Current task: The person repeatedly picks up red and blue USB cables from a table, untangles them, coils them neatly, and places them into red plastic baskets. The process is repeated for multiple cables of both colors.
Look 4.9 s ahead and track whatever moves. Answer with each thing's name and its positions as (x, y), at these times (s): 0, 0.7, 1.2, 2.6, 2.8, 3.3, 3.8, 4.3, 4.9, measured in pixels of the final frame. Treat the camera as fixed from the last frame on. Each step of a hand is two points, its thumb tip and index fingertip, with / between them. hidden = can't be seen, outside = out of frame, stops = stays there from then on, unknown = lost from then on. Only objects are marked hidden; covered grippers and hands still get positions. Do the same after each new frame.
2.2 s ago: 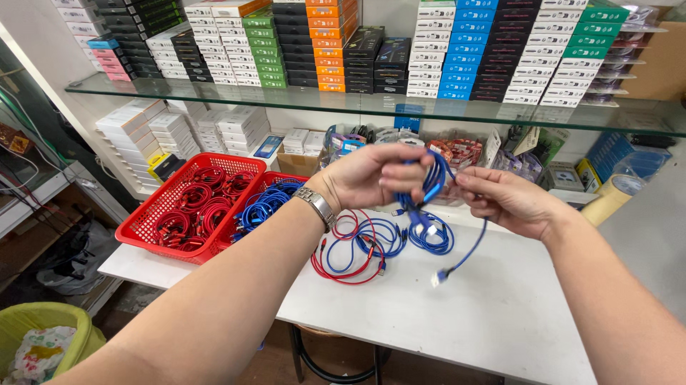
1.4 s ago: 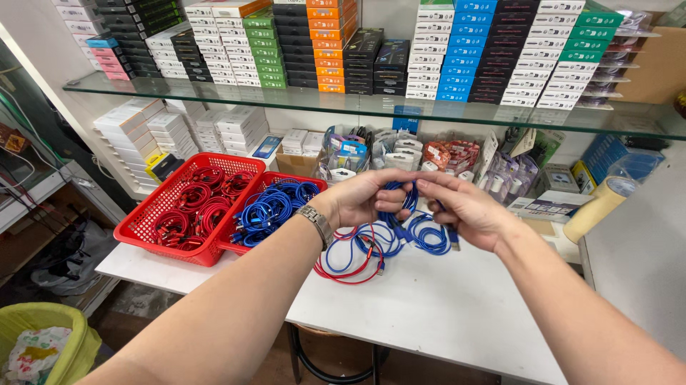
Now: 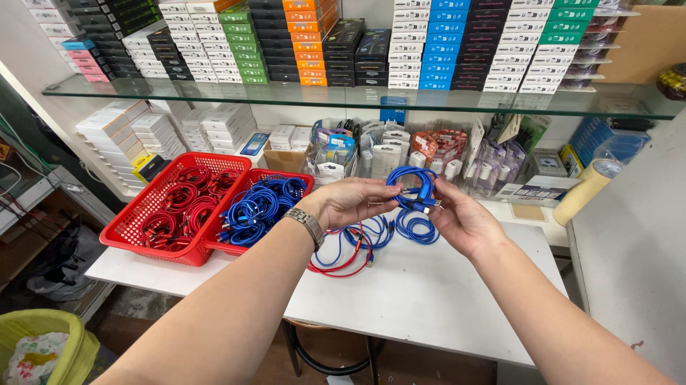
blue USB cable: (412, 187) (394, 189) (369, 196) (285, 211) (289, 209) (278, 210) (278, 210) (278, 210) hidden
red USB cable: (341, 255) (341, 255) (341, 255) (341, 255) (341, 255) (341, 255) (344, 226) (379, 222) (414, 169)
left hand: (395, 187)/(401, 191) (379, 192)/(382, 194) (355, 198)/(356, 193) (259, 206)/(252, 198) (262, 195)/(253, 189) (350, 203)/(350, 204) (369, 237)/(361, 234) (390, 147)/(386, 155) (305, 159)/(312, 169)
right hand: (439, 178)/(431, 178) (404, 185)/(394, 186) (373, 190)/(373, 178) (283, 193)/(284, 188) (288, 195)/(292, 185) (360, 202)/(365, 198) (381, 233)/(378, 231) (380, 183)/(371, 184) (454, 168)/(450, 175)

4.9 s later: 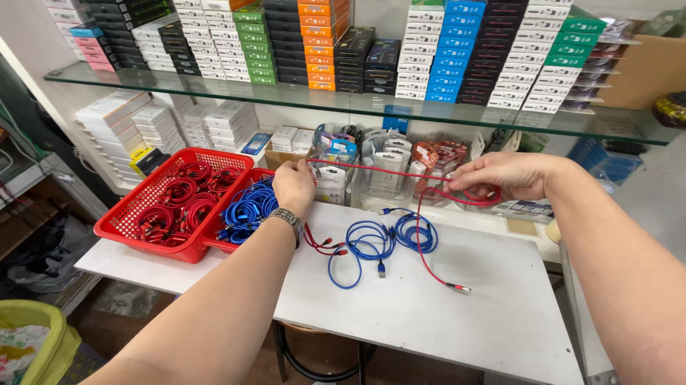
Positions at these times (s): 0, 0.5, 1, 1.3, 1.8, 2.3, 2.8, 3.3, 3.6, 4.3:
red USB cable: (413, 179) (420, 191) (421, 188) (407, 206) (422, 199) (454, 176) (424, 164) (412, 169) (442, 154) (422, 171)
left hand: (306, 162)/(312, 172) (410, 165)/(414, 173) (329, 149)/(332, 158) (409, 165)/(409, 172) (350, 155)/(350, 161) (388, 175)/(387, 188) (391, 166)/(392, 187) (382, 149)/(385, 176) (378, 183)/(383, 189) (410, 115)/(425, 123)
right hand: (453, 180)/(448, 186) (427, 184)/(423, 177) (502, 202)/(481, 214) (428, 213)/(429, 198) (476, 225)/(467, 236) (475, 185)/(464, 194) (423, 165)/(415, 178) (417, 173)/(408, 182) (436, 157)/(425, 163) (427, 181)/(416, 189)

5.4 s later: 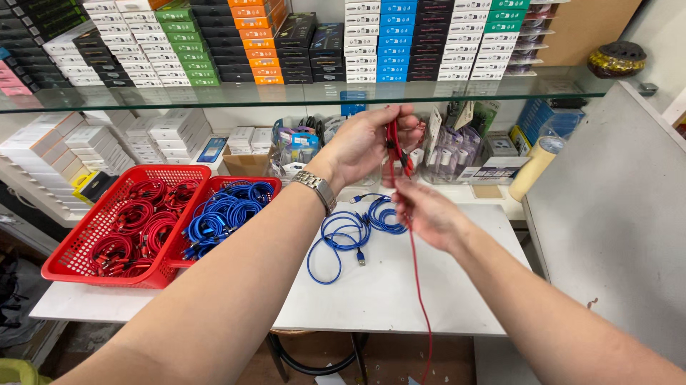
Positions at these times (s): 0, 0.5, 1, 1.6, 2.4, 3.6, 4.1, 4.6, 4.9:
red USB cable: (400, 155) (380, 179) (412, 176) (384, 175) (375, 152) (351, 202) (365, 153) (344, 188) (359, 194)
left hand: (391, 107)/(410, 114) (388, 132)/(398, 141) (407, 149)/(417, 175) (375, 160)/(369, 169) (386, 141)/(391, 142) (365, 181)/(352, 203) (359, 121)/(368, 130) (352, 161)/(345, 181) (365, 152)/(369, 183)
right hand: (400, 179)/(389, 185) (376, 226)/(363, 242) (453, 133)/(441, 145) (407, 177)/(399, 189) (389, 209)/(378, 224) (412, 182)/(402, 195) (363, 194)/(360, 199) (355, 187)/(354, 187) (361, 182)/(359, 170)

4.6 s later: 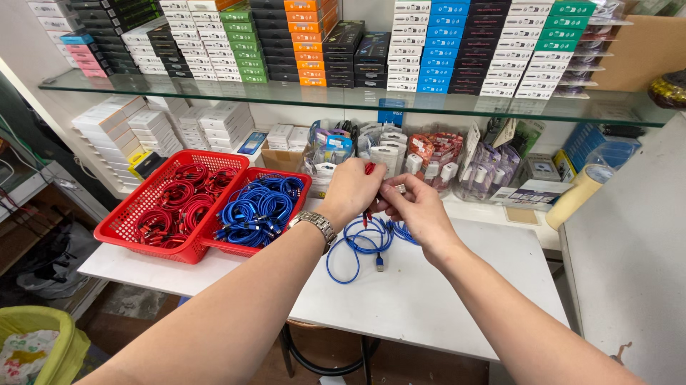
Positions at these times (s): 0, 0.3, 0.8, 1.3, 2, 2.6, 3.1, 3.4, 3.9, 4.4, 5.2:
red USB cable: (371, 189) (385, 196) (387, 199) (358, 199) (240, 193) (182, 231) stops
blue USB cable: (361, 243) (361, 243) (361, 243) (361, 243) (361, 243) (361, 243) (361, 243) (361, 243) (361, 243) (361, 243) (465, 226)
left hand: (382, 163)/(373, 182) (395, 155)/(396, 186) (387, 187)/(392, 184) (352, 191)/(353, 185) (215, 187)/(218, 186) (150, 224)/(150, 223) (153, 212)/(151, 209) (189, 175)/(192, 175) (289, 159)/(291, 160) (352, 189)/(353, 190) (365, 170)/(365, 182)
right hand: (382, 188)/(381, 188) (389, 183)/(388, 172) (392, 179)/(384, 181) (362, 188)/(363, 185) (249, 186)/(249, 184) (178, 206)/(189, 215) (167, 202)/(192, 213) (193, 170)/(190, 179) (287, 151)/(282, 159) (355, 239)/(355, 244) (453, 214)/(457, 204)

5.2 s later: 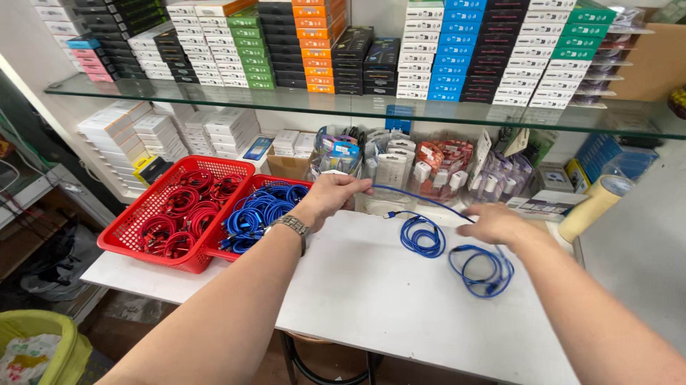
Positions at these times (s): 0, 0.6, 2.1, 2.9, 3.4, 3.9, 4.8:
blue USB cable: (472, 241) (393, 240) (351, 225) (349, 180) (357, 181) (366, 180) (347, 167)
left hand: (368, 185)/(368, 197) (333, 199)/(340, 211) (351, 217)/(356, 228) (334, 166)/(339, 186) (344, 181)/(346, 201) (350, 183)/(354, 201) (340, 124)/(356, 122)
right hand: (460, 229)/(463, 218) (421, 191)/(421, 205) (387, 210)/(384, 211) (386, 204)/(369, 223) (387, 187)/(382, 180) (388, 180)/(382, 191) (350, 239)/(338, 251)

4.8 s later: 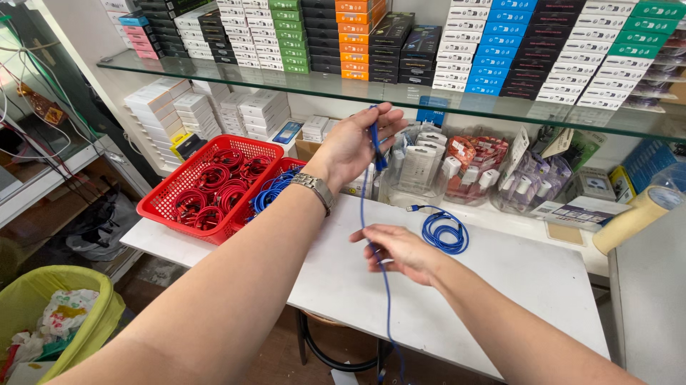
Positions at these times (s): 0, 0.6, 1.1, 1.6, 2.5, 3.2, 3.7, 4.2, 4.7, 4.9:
blue USB cable: (374, 155) (413, 180) (387, 194) (432, 162) (418, 158) (419, 170) (374, 199) (405, 189) (389, 205) (387, 207)
left hand: (372, 110)/(388, 109) (409, 149)/(424, 169) (391, 173)/(389, 181) (423, 114)/(436, 120) (411, 123)/(425, 127) (419, 132)/(424, 151) (382, 190)/(367, 200) (400, 147)/(404, 163) (382, 197)/(374, 202) (385, 200)/(377, 203)
right hand: (370, 227)/(357, 238) (468, 155)/(465, 162) (398, 206)/(388, 222) (445, 174)/(437, 184) (413, 203)/(398, 209) (460, 169)/(448, 177) (402, 218)/(390, 231) (419, 171)/(411, 179) (418, 198)/(405, 195) (432, 190)/(427, 181)

